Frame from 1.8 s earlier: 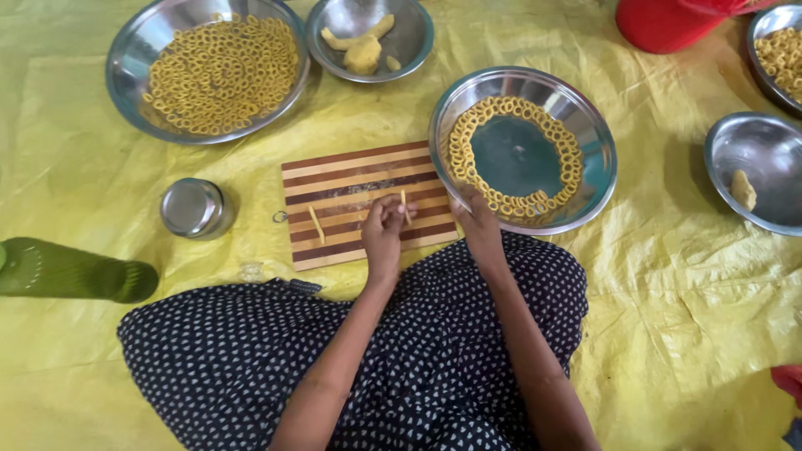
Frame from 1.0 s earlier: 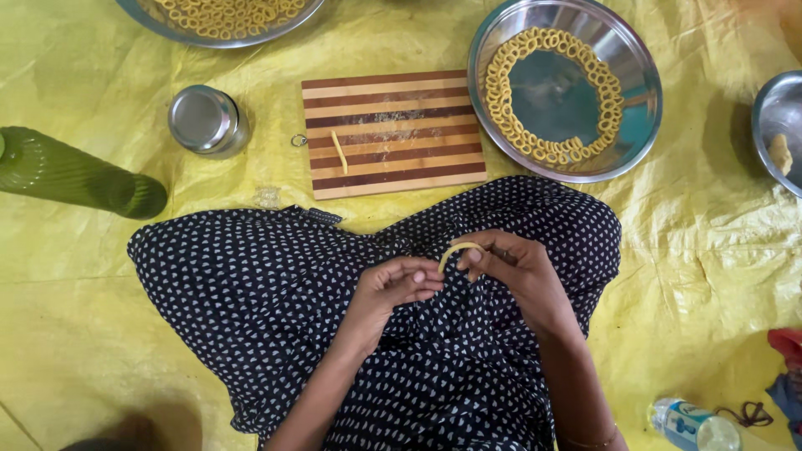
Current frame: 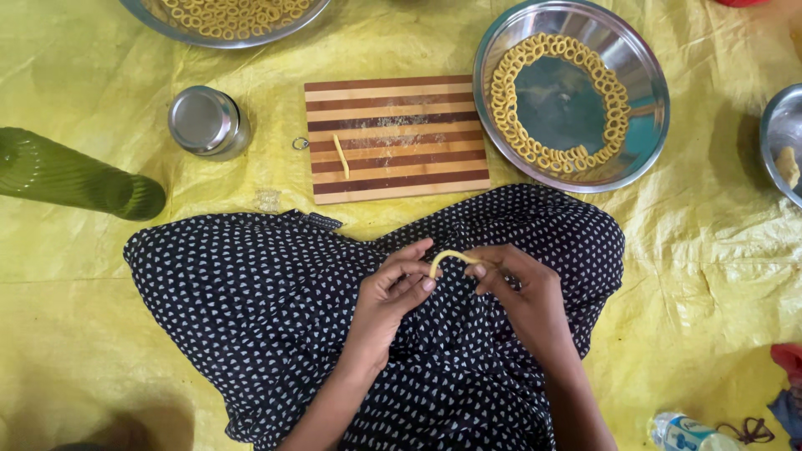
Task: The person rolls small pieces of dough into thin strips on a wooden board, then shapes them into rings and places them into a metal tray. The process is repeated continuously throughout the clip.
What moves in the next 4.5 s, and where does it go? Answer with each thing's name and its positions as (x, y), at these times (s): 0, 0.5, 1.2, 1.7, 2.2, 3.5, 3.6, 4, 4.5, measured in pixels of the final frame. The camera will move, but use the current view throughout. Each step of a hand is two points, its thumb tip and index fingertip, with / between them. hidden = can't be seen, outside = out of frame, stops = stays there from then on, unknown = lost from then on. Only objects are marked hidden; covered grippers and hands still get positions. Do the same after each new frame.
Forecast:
long yellow dough strip: (454, 254) (454, 276) (465, 286) (454, 220) (424, 154) (434, 150) stops
small yellow dough ring: hidden hidden (451, 266) (414, 252) (397, 250) (595, 165) (616, 153) (584, 150) (576, 152)
left hand: (432, 284)/(437, 274) (444, 277)/(445, 260) (449, 277)/(456, 268) (413, 261)/(415, 256) (398, 257)/(406, 236) (419, 219)/(418, 201) (410, 207)/(407, 193) (397, 193)/(402, 186) (373, 198)/(376, 189)
right hand: (478, 268)/(470, 258) (462, 278)/(456, 272) (462, 280)/(456, 274) (465, 229)/(459, 223) (413, 163)/(412, 143) (603, 168)/(600, 161) (619, 153)/(619, 148) (590, 151)/(589, 144) (591, 158)/(578, 148)

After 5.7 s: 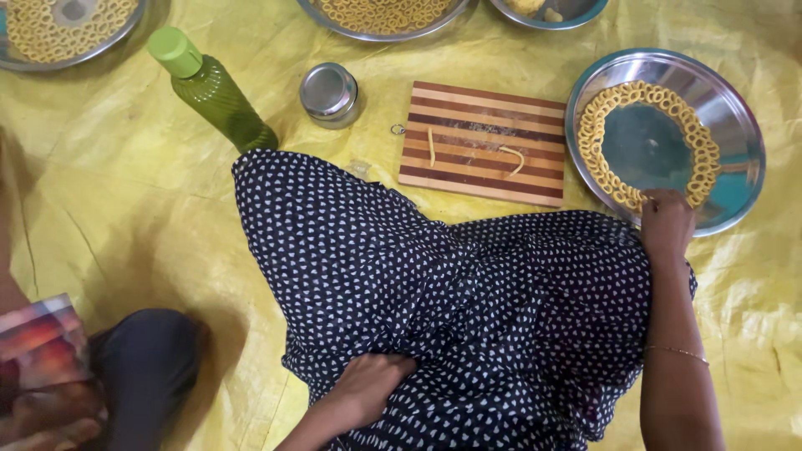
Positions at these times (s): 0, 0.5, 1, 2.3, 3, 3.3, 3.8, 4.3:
long yellow dough strip: (519, 155) (519, 155) (519, 155) (519, 155) (509, 153) (504, 155) (472, 160) (469, 164)
left hand: (374, 391)/(409, 367) (253, 388)/(278, 355) (138, 154)/(153, 149) (246, 98)/(248, 81) (387, 191)/(375, 188) (398, 153)/(387, 151) (456, 156)/(464, 156) (453, 176)/(455, 177)
right hand: (652, 201)/(646, 197) outside outside (623, 177)/(629, 160) (511, 160)/(519, 155) (509, 161)/(512, 158) (483, 160)/(482, 158) (477, 167)/(475, 157)

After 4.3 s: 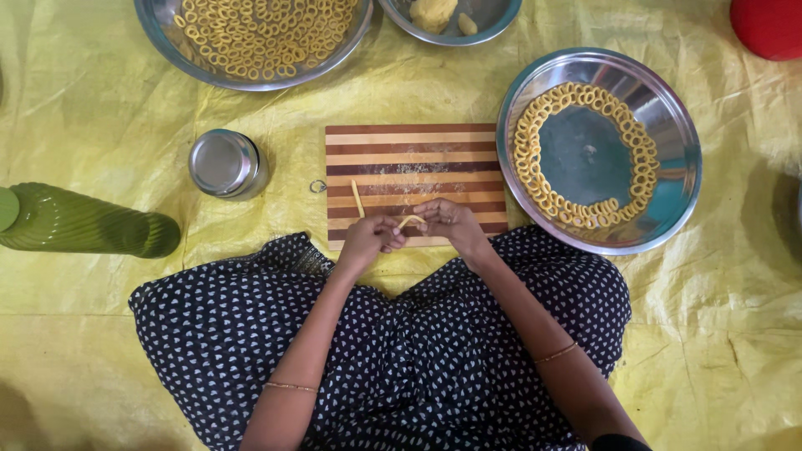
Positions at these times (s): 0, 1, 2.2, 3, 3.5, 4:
left hand: (398, 231)/(401, 231) (419, 213)/(401, 191) (464, 222)/(437, 190) (471, 226)/(446, 189) (419, 164)/(391, 138) (440, 215)/(422, 178)
right hand: (421, 227)/(416, 213) (464, 205)/(463, 198) (474, 195)/(469, 185) (478, 188)/(476, 180) (475, 191)/(471, 184) (477, 195)/(472, 186)

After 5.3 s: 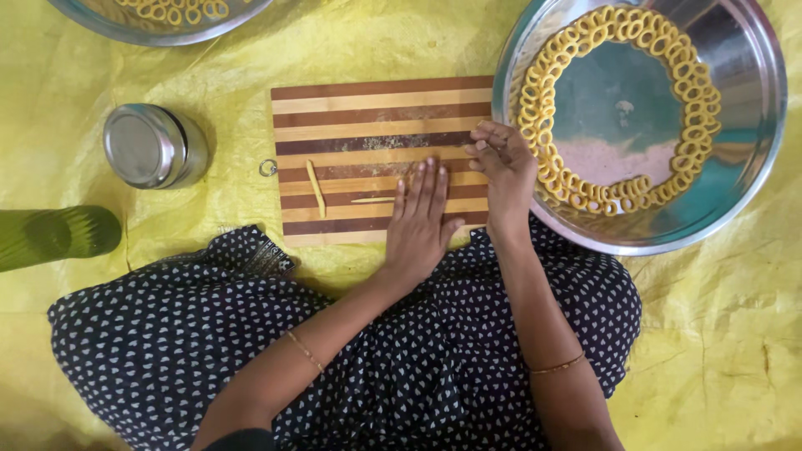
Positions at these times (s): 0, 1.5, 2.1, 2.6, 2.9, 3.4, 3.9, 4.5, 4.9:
long yellow dough strip: (399, 199) (407, 147) (401, 202) (377, 210) (392, 220) (403, 212) (385, 206) (391, 223) (396, 229)
left hand: (463, 217)/(441, 167) (415, 80)/(379, 37) (363, 208)/(318, 169) (346, 221)/(353, 202) (369, 216)/(381, 203) (394, 237)/(397, 229) (374, 218)/(378, 210) (384, 223)/(387, 214) (386, 228)/(391, 217)
right hand: (482, 145)/(480, 127) (475, 140)/(476, 123) (432, 178)/(435, 162) (408, 209)/(405, 206) (402, 229)/(401, 219) (411, 222)/(406, 217) (405, 231)/(403, 219) (395, 240)/(391, 233) (399, 240)/(395, 232)

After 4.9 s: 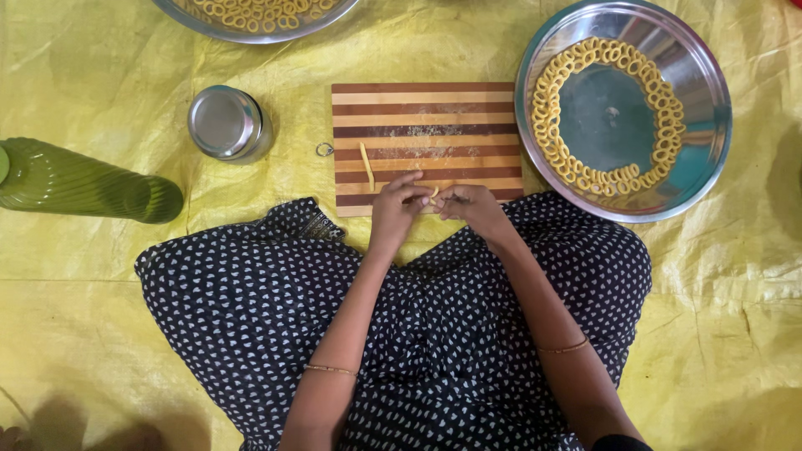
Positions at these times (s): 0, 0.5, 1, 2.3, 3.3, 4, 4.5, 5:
long yellow dough strip: (437, 200) (449, 191) (446, 179) (446, 179) hidden hidden hidden hidden
small yellow dough ring: (432, 194) (417, 187) (416, 184) (416, 183) (424, 195) (426, 197) (423, 191) (420, 191)
left hand: (428, 199)/(432, 190) (414, 195)/(416, 188) (412, 189)/(415, 184) (417, 187)/(420, 180) (421, 194)/(424, 193) (420, 199)/(425, 197) stops
right hand: (440, 208)/(435, 204) (451, 194)/(442, 182) (449, 181)/(445, 161) (449, 181)/(445, 164) (432, 192)/(426, 186) (436, 191)/(430, 176) stops

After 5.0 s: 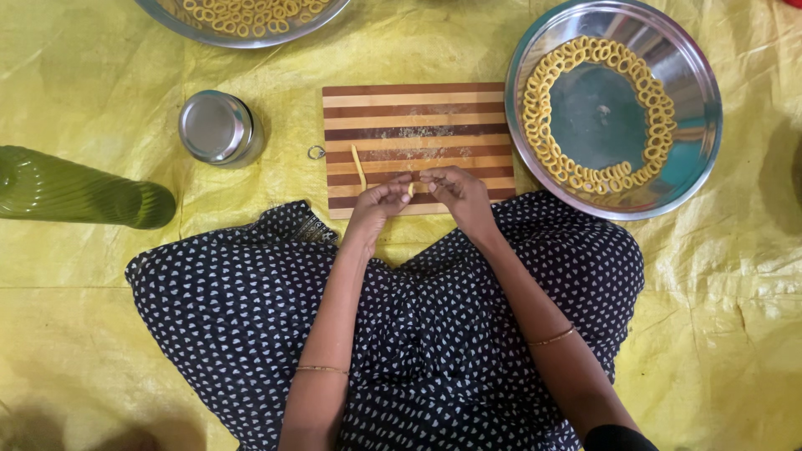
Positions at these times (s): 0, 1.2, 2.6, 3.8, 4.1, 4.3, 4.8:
long yellow dough strip: hidden (442, 180) (442, 180) (442, 180) (442, 180) (438, 185) (421, 193)
small yellow dough ring: (411, 189) (575, 123) (637, 157) hidden hidden hidden hidden
left hand: (410, 198)/(412, 192) (379, 173)/(378, 169) (383, 172)/(385, 169) (379, 173)/(379, 168) (379, 176)/(376, 169) (381, 175)/(380, 171) (413, 189)/(421, 184)
right hand: (431, 188)/(425, 174) (583, 127)/(576, 116) (636, 156)/(644, 150) (637, 144)/(636, 134) (459, 192)/(462, 183) (448, 193)/(454, 186) (440, 199)/(438, 199)

